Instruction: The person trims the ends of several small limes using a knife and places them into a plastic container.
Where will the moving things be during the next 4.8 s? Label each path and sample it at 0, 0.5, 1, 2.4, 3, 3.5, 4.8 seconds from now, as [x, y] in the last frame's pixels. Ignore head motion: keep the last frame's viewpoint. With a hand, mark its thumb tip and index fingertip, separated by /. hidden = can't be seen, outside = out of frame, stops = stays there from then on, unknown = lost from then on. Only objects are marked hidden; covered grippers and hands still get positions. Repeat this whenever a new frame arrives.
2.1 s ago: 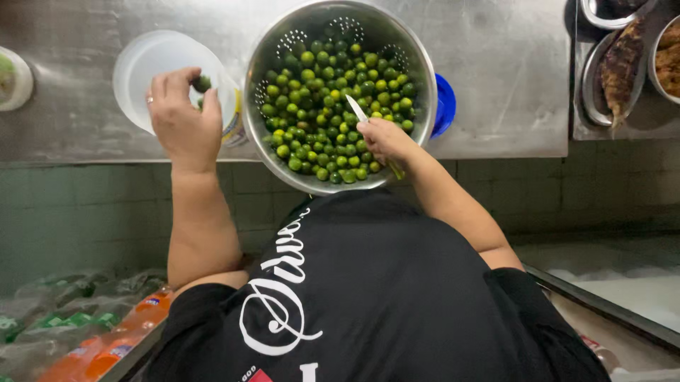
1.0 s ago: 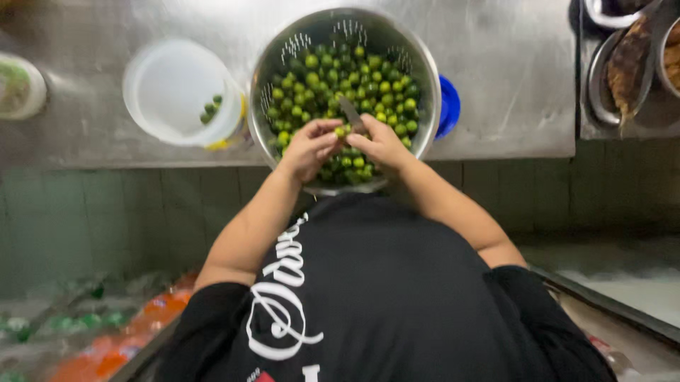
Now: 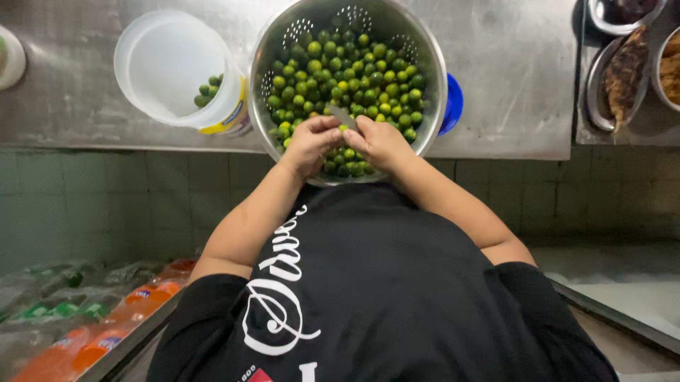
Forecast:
small knife with yellow-green handle: [358, 131] [355, 133] [376, 114] [357, 125] [355, 127] [352, 130] [363, 119]
small green lime: [343, 128] [342, 127] [174, 60] hidden hidden hidden hidden
left hand: [337, 130]/[340, 121] [335, 129]/[338, 120] [183, 68]/[172, 46] [333, 127]/[336, 114] [334, 130]/[337, 117] [335, 128]/[340, 116] [322, 109]/[315, 98]
right hand: [344, 135]/[354, 133] [344, 132]/[354, 145] [369, 107]/[373, 118] [342, 132]/[352, 121] [342, 135]/[355, 128] [341, 134]/[349, 134] [352, 129]/[360, 126]

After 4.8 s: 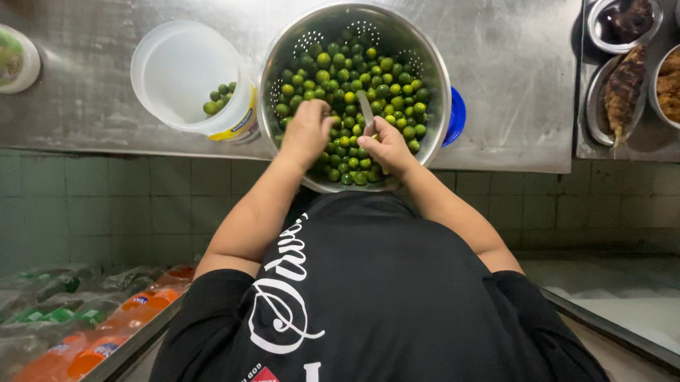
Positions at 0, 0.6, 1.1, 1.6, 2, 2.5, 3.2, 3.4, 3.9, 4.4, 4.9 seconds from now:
small knife with yellow-green handle: [372, 131] [365, 139] [365, 139] [362, 140] [372, 132] [375, 130] [366, 140] [363, 137] [360, 140] [358, 141] [382, 130]
small green lime: hidden [350, 137] [349, 137] [351, 137] [323, 115] hidden hidden hidden hidden hidden hidden
small yellow-green lime: hidden hidden hidden hidden hidden hidden [348, 137] [349, 139] [345, 140] [349, 136] [204, 80]
left hand: [331, 119]/[325, 109] [349, 145]/[351, 127] [345, 144]/[348, 128] [346, 142]/[352, 131] [326, 123]/[322, 106] [322, 119]/[324, 120] [345, 143]/[348, 127] [345, 146]/[347, 132] [340, 146]/[343, 134] [342, 143]/[346, 132] [220, 90]/[207, 69]
right hand: [360, 139]/[368, 137] [355, 147]/[354, 135] [352, 145]/[362, 141] [351, 144]/[351, 139] [364, 131]/[366, 140] [370, 128]/[370, 135] [357, 145]/[360, 140] [354, 145]/[358, 135] [347, 146]/[354, 143] [350, 144]/[358, 150] [377, 123]/[378, 134]

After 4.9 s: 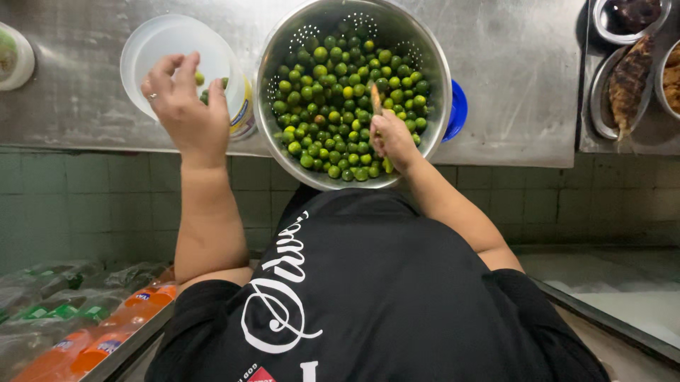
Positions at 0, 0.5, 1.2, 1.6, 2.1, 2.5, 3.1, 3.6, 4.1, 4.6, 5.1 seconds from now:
small knife with yellow-green handle: [380, 126] [376, 129] [367, 138] [365, 137] [363, 137] [359, 134] [383, 124] [377, 123] [375, 125] [366, 133] [363, 132]
left hand: [215, 87]/[200, 66] [343, 151]/[344, 146] [344, 137]/[348, 127] [347, 141]/[350, 132] [339, 138]/[344, 127] [341, 138]/[344, 130] [277, 99]/[264, 87] [327, 125]/[335, 116] [343, 122]/[342, 111] [345, 137]/[349, 123] [341, 136]/[343, 122]
right hand: [376, 119]/[377, 130] [371, 124]/[373, 132] [355, 147]/[362, 136] [354, 146]/[365, 137] [347, 144]/[358, 145] [347, 143]/[358, 144] [375, 121]/[377, 127] [370, 124]/[370, 128] [373, 128]/[370, 133] [354, 140]/[354, 127] [348, 138]/[359, 135]

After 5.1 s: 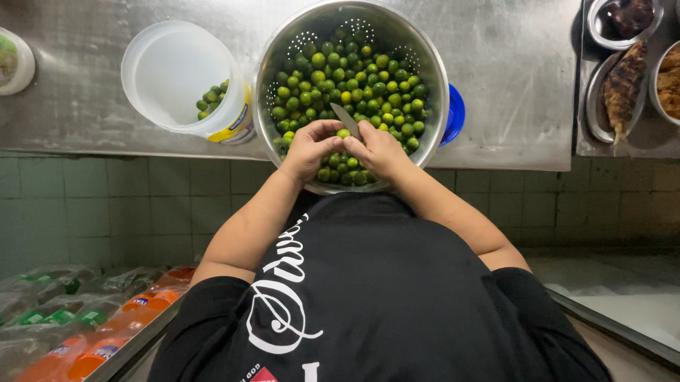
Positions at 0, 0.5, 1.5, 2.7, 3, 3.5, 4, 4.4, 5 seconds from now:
small green lime: [343, 134] [347, 138] [327, 120] hidden hidden hidden hidden hidden hidden
small green lime: hidden hidden hidden [351, 131] [346, 133] [348, 140] [348, 139] [344, 134] [208, 79]
left hand: [339, 140]/[341, 126] [341, 142]/[344, 131] [330, 129]/[322, 112] [343, 135]/[349, 123] [338, 134]/[342, 123] [340, 142]/[345, 131] [341, 142]/[345, 129] [337, 136]/[338, 121] [218, 86]/[204, 69]
right hand: [345, 141]/[357, 138] [347, 143]/[356, 146] [353, 137]/[363, 134] [362, 127]/[361, 123] [353, 139]/[360, 130] [347, 148]/[362, 139] [346, 145]/[358, 141] [348, 140]/[360, 140] [348, 131]/[358, 136]

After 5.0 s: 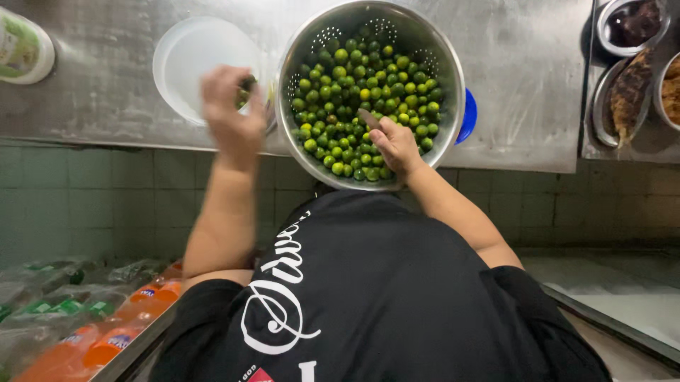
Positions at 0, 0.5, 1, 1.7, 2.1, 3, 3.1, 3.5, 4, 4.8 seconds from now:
small knife with yellow-green handle: [384, 133] [382, 135] [375, 138] [372, 144] [369, 143] [377, 136] [392, 132] [387, 132] [383, 136] [381, 143]
small green lime: hidden hidden [353, 132] [355, 139] [354, 142] [349, 130] [322, 115] hidden hidden hidden
left hand: [257, 88]/[247, 73] [330, 138]/[332, 132] [348, 135]/[351, 124] [348, 143]/[351, 131] [348, 145]/[352, 133] [348, 136]/[347, 123] [324, 126]/[318, 110] [263, 104]/[266, 94] [353, 159]/[354, 152] [356, 151]/[358, 132]
right hand: [371, 134]/[379, 140] [371, 135]/[378, 138] [361, 143]/[368, 135] [357, 147]/[367, 141] [356, 148]/[367, 147] [371, 140]/[373, 145] [382, 130]/[383, 137] [379, 130]/[379, 136] [376, 139]/[379, 143] [366, 150]/[377, 142]

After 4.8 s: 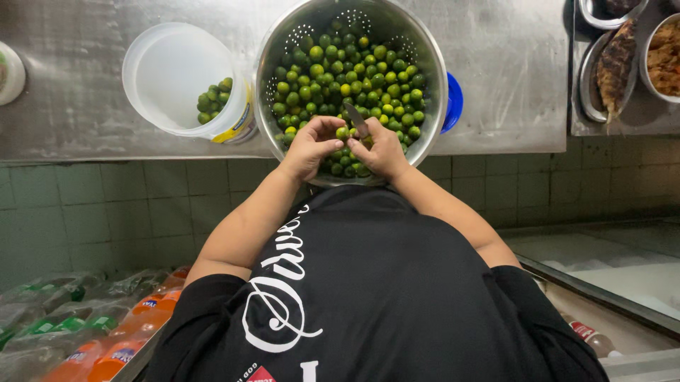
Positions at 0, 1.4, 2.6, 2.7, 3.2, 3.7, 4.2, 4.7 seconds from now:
left hand: [340, 144]/[340, 123] [333, 141]/[334, 126] [208, 94]/[200, 76] [259, 108]/[268, 98] [342, 149]/[340, 141] [336, 137]/[340, 124] [336, 142]/[340, 130] [334, 140]/[335, 130]
right hand: [350, 142]/[360, 133] [344, 142]/[358, 143] [353, 126]/[362, 135] [354, 125]/[362, 135] [359, 128]/[365, 133] [347, 141]/[362, 137] [343, 145]/[359, 138] [341, 141]/[355, 138]

